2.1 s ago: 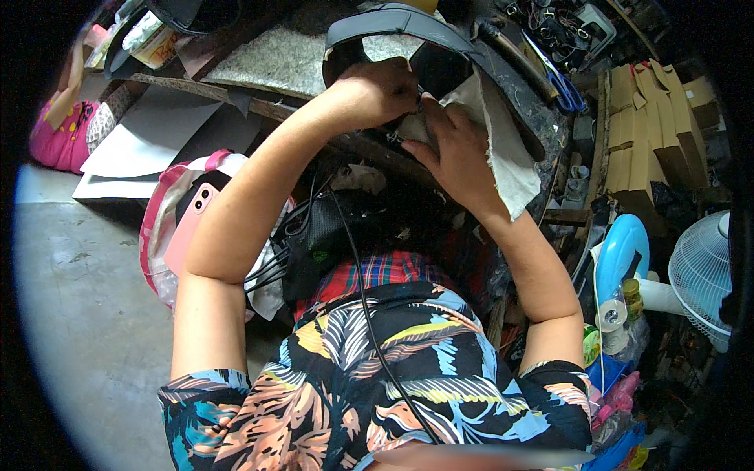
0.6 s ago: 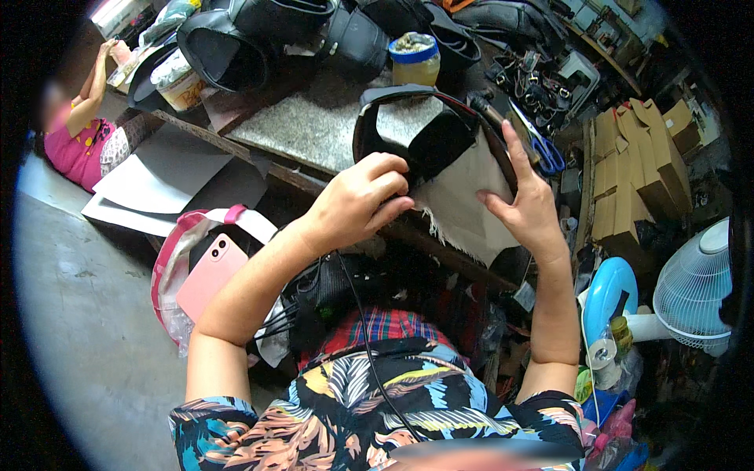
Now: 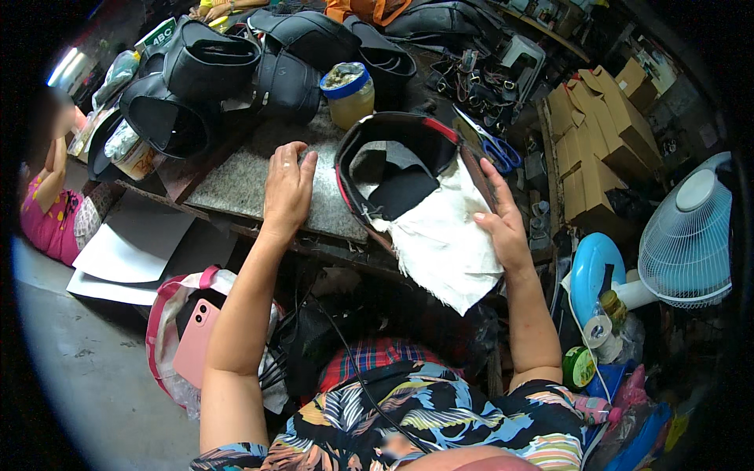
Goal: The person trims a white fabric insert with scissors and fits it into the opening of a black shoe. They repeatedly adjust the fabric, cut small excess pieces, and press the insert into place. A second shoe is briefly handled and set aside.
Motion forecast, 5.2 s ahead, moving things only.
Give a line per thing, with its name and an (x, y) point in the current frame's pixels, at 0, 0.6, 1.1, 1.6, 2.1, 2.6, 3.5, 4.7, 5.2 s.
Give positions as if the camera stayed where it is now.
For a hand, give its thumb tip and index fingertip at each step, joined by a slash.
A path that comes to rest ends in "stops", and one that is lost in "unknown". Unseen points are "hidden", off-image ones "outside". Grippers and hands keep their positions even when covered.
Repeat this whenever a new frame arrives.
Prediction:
black shoe upper with red trim and white fabric insert: (422, 198) (446, 154) (450, 84) (465, 127) stops
glue jar with blue rim: (349, 95) (349, 95) (349, 95) (349, 110) (342, 114) (341, 106) (336, 102) hidden (339, 110)
left hand: (312, 154)/(302, 146) (322, 160)/(309, 152) (323, 159)/(307, 150) (326, 160)/(308, 149) (344, 143)/(330, 85) (355, 127)/(328, 79) (341, 123)/(332, 80) (308, 335)/(306, 323) (298, 346)/(297, 345)
right hand: (478, 217)/(480, 162) (504, 171)/(505, 131) (466, 89)/(502, 63) (356, 114)/(333, 78) (338, 130)/(342, 97) (361, 198)/(359, 170) (419, 288)/(431, 263) (493, 299)/(509, 282) (524, 295)/(527, 287)

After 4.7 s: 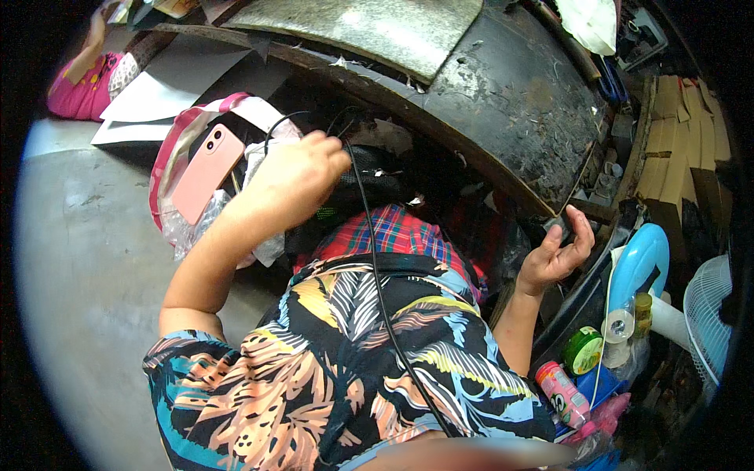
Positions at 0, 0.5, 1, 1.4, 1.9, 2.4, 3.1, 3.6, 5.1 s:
black shoe upper with red trim and white fabric insert: hidden hidden hidden hidden (489, 183) (499, 190) (673, 167) (526, 23) (506, 7)
left hand: (331, 184)/(332, 169) (316, 195)/(314, 192) (290, 195)/(284, 193) (268, 211)/(262, 209) (242, 242)/(248, 219) (246, 240)/(255, 211) (322, 205)/(324, 201) (338, 199)/(341, 193) (499, 71)/(507, 55)
right hand: (553, 225)/(578, 216) (579, 241)/(585, 235) (519, 201)/(518, 196) (490, 200)/(495, 196) (479, 206)/(484, 205) (497, 193)/(497, 192) (719, 222)/(730, 224) (540, 80)/(564, 40) (573, 47)/(604, 44)

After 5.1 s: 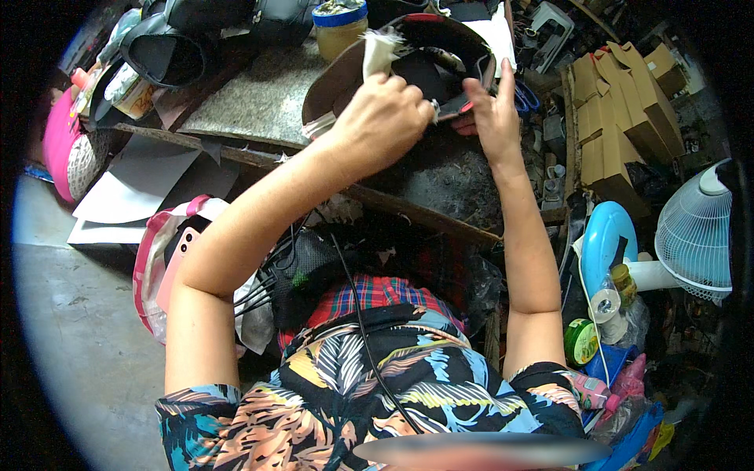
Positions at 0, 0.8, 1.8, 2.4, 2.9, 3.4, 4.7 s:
black shoe upper with red trim and white fabric insert: (406, 68) (399, 147) (390, 131) (378, 130) stops
left hand: (414, 129)/(416, 112) (444, 79)/(473, 63) (380, 137)/(390, 106) (377, 133)/(372, 98) (386, 180)/(370, 99) (369, 138)/(383, 106) (394, 106)/(390, 90)
right hand: (469, 83)/(500, 65) (452, 73)/(459, 39) (397, 58)/(393, 30) (393, 76)/(382, 52) (380, 123)/(397, 89) (392, 113)/(412, 101) (403, 98)/(398, 99)

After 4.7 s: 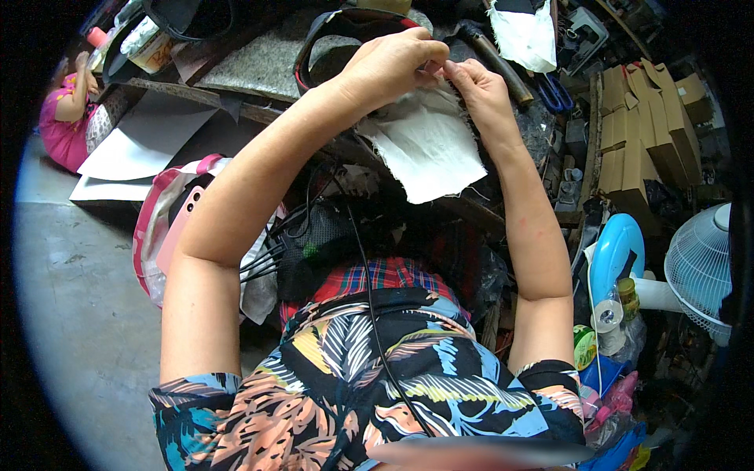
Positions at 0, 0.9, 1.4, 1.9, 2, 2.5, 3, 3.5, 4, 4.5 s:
left hand: (430, 78)/(429, 61) (412, 85)/(403, 66) (414, 82)/(411, 64) (410, 76)/(411, 68) (411, 72)/(409, 65) (414, 60)/(416, 52) (409, 65)/(412, 57) (416, 76)/(420, 67) (426, 61)/(429, 55) (416, 95)/(417, 48)
right hand: (441, 71)/(435, 72) (424, 87)/(423, 75) (423, 87)/(430, 78) (419, 95)/(432, 80) (420, 93)/(432, 79) (436, 87)/(438, 78) (438, 85)/(439, 81) (435, 82)/(436, 75) (434, 75)/(438, 71) (427, 75)/(434, 75)

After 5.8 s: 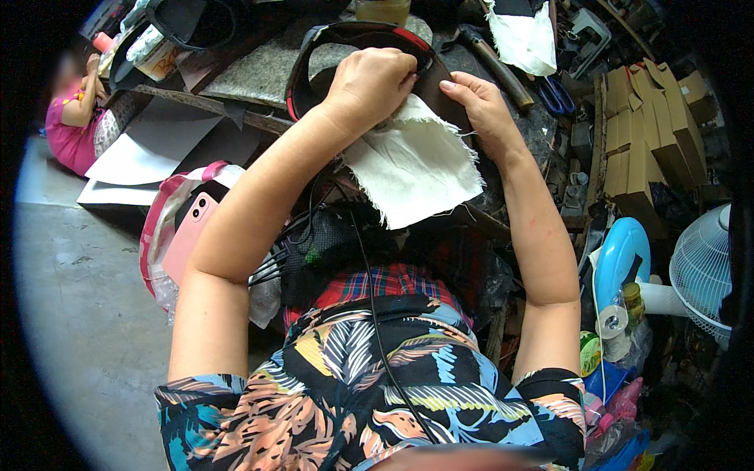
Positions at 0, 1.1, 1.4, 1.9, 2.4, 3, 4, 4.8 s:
black shoe upper with red trim and white fabric insert: (403, 115) (395, 112) (398, 113) (399, 111) (398, 111) (396, 108) (420, 104) (412, 98)
left hand: (415, 83)/(407, 70) (406, 79)/(401, 70) (407, 78)/(401, 67) (418, 70)/(408, 63) (408, 77)/(404, 67) (385, 90)/(383, 83) (393, 121)/(433, 86) (423, 75)/(421, 60)
right hand: (442, 84)/(429, 88) (416, 84)/(416, 73) (415, 77)/(418, 66) (427, 71)/(425, 71) (419, 80)/(418, 73) (419, 83)/(414, 70) (441, 82)/(439, 61) (446, 83)/(445, 72)

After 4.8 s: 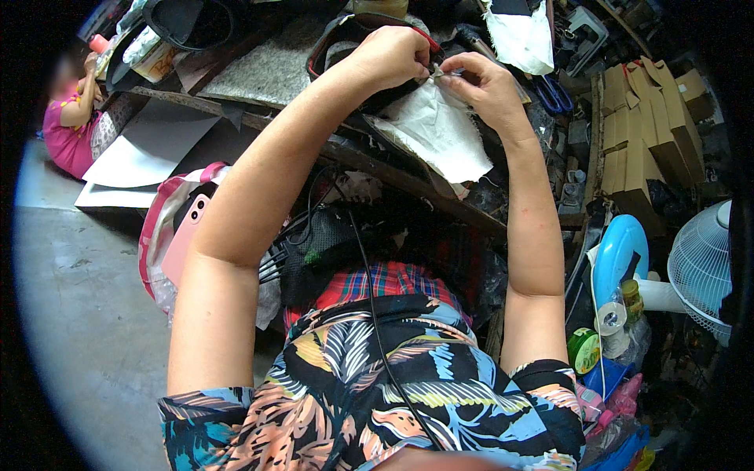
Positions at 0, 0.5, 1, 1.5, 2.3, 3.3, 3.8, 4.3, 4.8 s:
black shoe upper with red trim and white fabric insert: (410, 98) (411, 94) (414, 96) (414, 96) (414, 114) (411, 82) (427, 83) (436, 82) (431, 77)
blue-handled scissors: (551, 93) (551, 93) (551, 93) (551, 93) (551, 93) (551, 93) (551, 93) (546, 95) (573, 129)
left hand: (421, 74)/(419, 59) (420, 59)/(411, 53) (431, 62)/(430, 52) (429, 58)/(429, 56) (411, 110)/(428, 98) (387, 101)/(400, 90) (413, 92)/(434, 65) (434, 68)/(426, 59) (427, 58)/(418, 50)
right hand: (444, 82)/(442, 71) (447, 62)/(452, 64) (435, 69)/(444, 61) (446, 67)/(443, 71) (438, 88)/(433, 80) (444, 61)/(423, 46) (452, 92)/(437, 68) (549, 89)/(554, 85) (582, 143)/(582, 134)

